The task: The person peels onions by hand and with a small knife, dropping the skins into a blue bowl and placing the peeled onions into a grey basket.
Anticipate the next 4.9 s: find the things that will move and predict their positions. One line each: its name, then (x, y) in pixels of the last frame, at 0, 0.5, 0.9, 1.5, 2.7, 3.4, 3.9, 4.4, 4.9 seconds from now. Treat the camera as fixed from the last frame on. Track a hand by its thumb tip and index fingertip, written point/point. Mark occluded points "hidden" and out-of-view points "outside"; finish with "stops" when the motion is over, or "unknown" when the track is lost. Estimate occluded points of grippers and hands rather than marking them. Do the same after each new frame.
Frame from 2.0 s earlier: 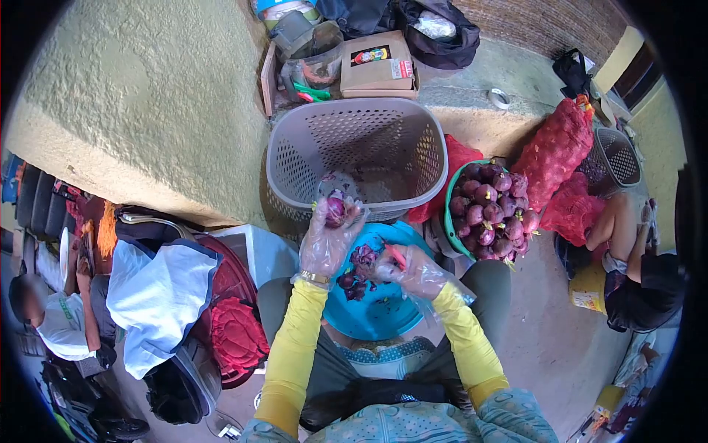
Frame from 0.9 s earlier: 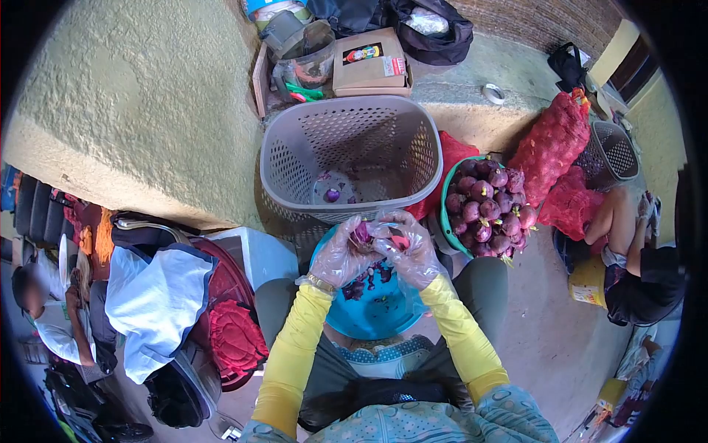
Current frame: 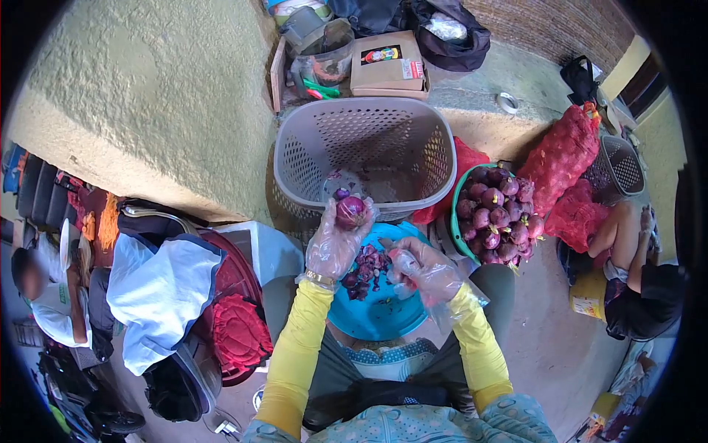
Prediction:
red onion: (351, 210) (363, 223) (369, 226) (370, 233) (364, 230) (372, 240) (361, 235) (368, 235) (371, 240)
pink utility knife: (395, 256) (395, 228) (394, 225) (393, 230) (387, 233) stops
left hand: (328, 200)/(351, 198) (344, 206)/(377, 210) (353, 210)/(374, 209) (376, 248)/(366, 211) (351, 225)/(369, 222) (369, 223)/(381, 231) (367, 237)/(358, 214) (367, 210)/(380, 219) (382, 239)/(380, 227)
right hand: (398, 255)/(393, 262) (376, 251)/(392, 223) (374, 250)/(397, 225) (375, 256)/(402, 230) (364, 252)/(389, 233) (381, 267)/(399, 239) (369, 257)/(392, 236) (380, 255)/(390, 226) (378, 261)/(394, 237)

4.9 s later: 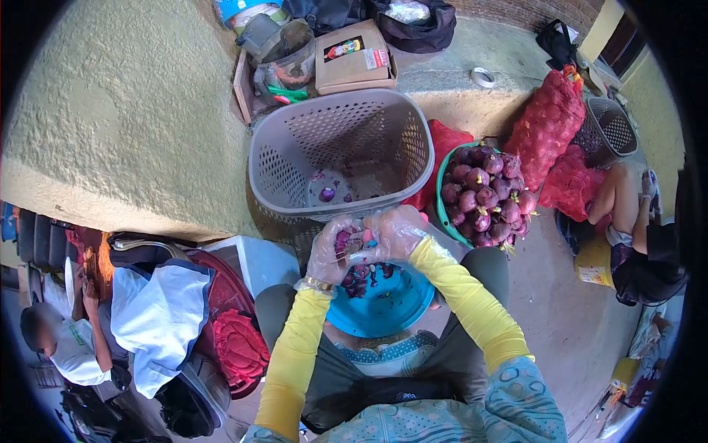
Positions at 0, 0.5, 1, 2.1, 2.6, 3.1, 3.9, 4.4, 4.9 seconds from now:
red onion: (347, 241) (341, 236) (339, 239) (333, 239) (346, 242) (335, 232) (351, 246) (349, 245) (340, 241)
left hand: (358, 239)/(356, 227) (322, 211)/(346, 219) (328, 221)/(337, 222) (298, 217)/(328, 219) (336, 213)/(356, 230) (303, 220)/(334, 217) (335, 212)/(353, 229) (337, 214)/(353, 229) (311, 219)/(334, 227)
right hand: (357, 262)/(373, 235) (350, 257)/(372, 239) (346, 259)/(366, 240) (337, 256)/(360, 249) (355, 265)/(373, 238) (342, 251)/(366, 239) (364, 265)/(386, 235) (366, 266)/(381, 236) (350, 260)/(371, 236)

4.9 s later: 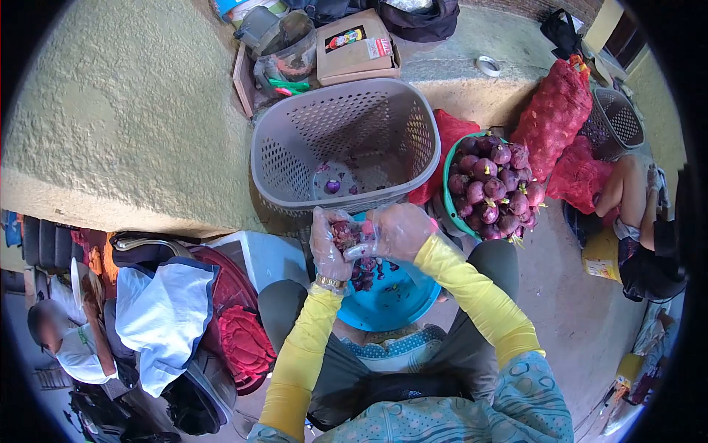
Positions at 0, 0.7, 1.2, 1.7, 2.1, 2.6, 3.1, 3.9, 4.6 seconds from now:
left hand: (315, 213)/(338, 221) (329, 210)/(349, 217) (316, 214)/(337, 213) (325, 211)/(347, 219) (313, 208)/(336, 210) (315, 213)/(338, 217) (331, 206)/(350, 218) (345, 211)/(360, 217) (332, 219)/(330, 200)

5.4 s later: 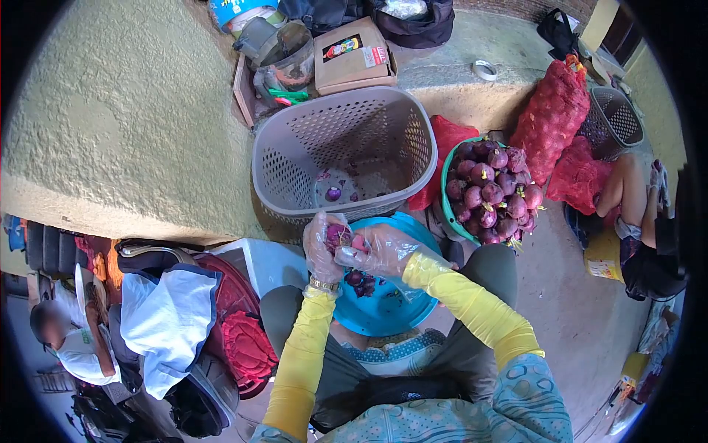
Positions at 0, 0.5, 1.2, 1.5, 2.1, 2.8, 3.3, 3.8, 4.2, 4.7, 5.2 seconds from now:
pink utility knife: (358, 241) (369, 237) (362, 236) (368, 228) (364, 233) stops
left hand: (317, 216)/(339, 226) (332, 212)/(355, 225) (321, 221)/(336, 217) (321, 215)/(347, 218) (328, 212)/(346, 221) (320, 216)/(339, 213) (324, 212)/(349, 215) (339, 231)/(327, 212) (339, 230)/(324, 212) (314, 225)/(327, 216) (328, 231)/(328, 220)
right hand: (341, 255)/(359, 255) (352, 261)/(366, 237) (345, 241)/(357, 251) (350, 231)/(358, 247) (346, 243)/(364, 245) (345, 237)/(363, 247) (349, 255)/(368, 235) (345, 252)/(362, 235) (344, 250)/(360, 236) (342, 248)/(352, 244) (340, 250)/(358, 246)

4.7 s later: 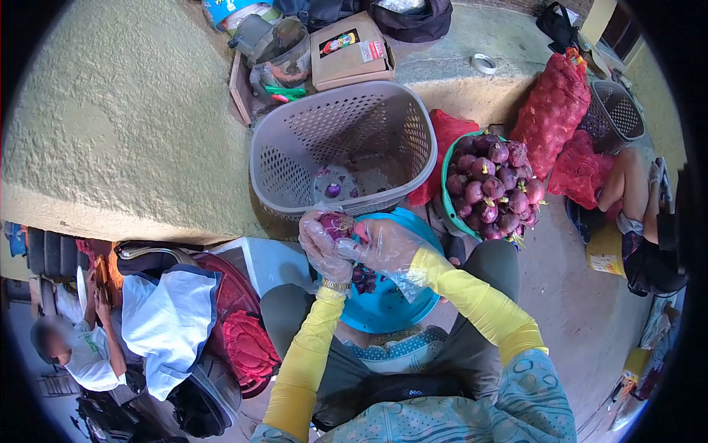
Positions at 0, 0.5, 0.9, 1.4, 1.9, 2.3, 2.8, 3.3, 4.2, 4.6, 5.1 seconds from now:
red onion: (336, 226) (340, 227) (337, 226) (339, 228) (342, 229) (340, 223) (341, 220) (333, 238) (344, 230) (351, 233) (339, 235)
pink utility knife: (361, 229) (362, 230) (360, 233) (362, 233) (364, 233) (361, 231) (379, 252) (392, 266) (379, 258) (377, 255) (375, 249)
left hand: (312, 223)/(325, 214) (326, 229)/(327, 217) (335, 231)/(325, 215) (344, 231)/(327, 219) (337, 228)/(332, 222) (327, 219)/(328, 210) (327, 215)/(339, 204) (335, 245)/(324, 222) (346, 236)/(336, 216) (362, 243)/(339, 217) (356, 239)/(333, 221)
right hand: (341, 246)/(351, 241) (339, 248)/(358, 244) (342, 246)/(352, 245) (339, 246)/(359, 251) (341, 247)/(346, 244) (343, 235)/(345, 245) (374, 237)/(360, 254) (396, 289)/(398, 245) (389, 279)/(387, 242) (387, 276)/(386, 237) (388, 284)/(386, 248)

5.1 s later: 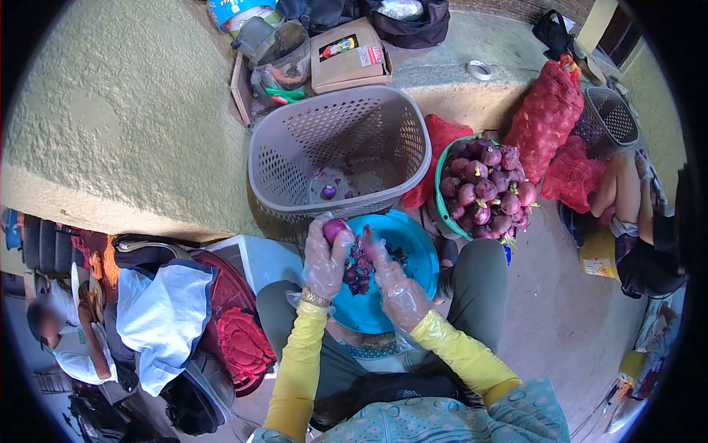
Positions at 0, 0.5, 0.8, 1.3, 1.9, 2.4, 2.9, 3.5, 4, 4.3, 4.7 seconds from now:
red onion: (335, 231) (321, 225) (321, 208) (312, 210) (314, 209) (317, 208) (317, 208) (332, 208) (339, 209) stops
pink utility knife: (370, 246) (390, 232) (371, 185) (366, 195) (357, 199) (362, 194) (352, 191) (363, 197) (364, 207) stops
left hand: (351, 236)/(329, 218) (310, 228)/(316, 211) (305, 208)/(314, 195) (290, 205)/(314, 196) (290, 204)/(313, 195) (293, 203)/(316, 194) (295, 202)/(315, 193) (309, 204)/(327, 193) (322, 205)/(336, 191) (324, 206)/(337, 191) (330, 209)/(337, 190)
right hand: (382, 281)/(380, 245) (395, 236)/(384, 226) (374, 185)/(361, 200) (373, 197)/(355, 198) (363, 207)/(361, 221) (363, 208)/(355, 190) (369, 208)/(353, 183) (360, 210)/(361, 198) (348, 225)/(359, 212) (350, 219)/(361, 207) (356, 218)/(360, 210)

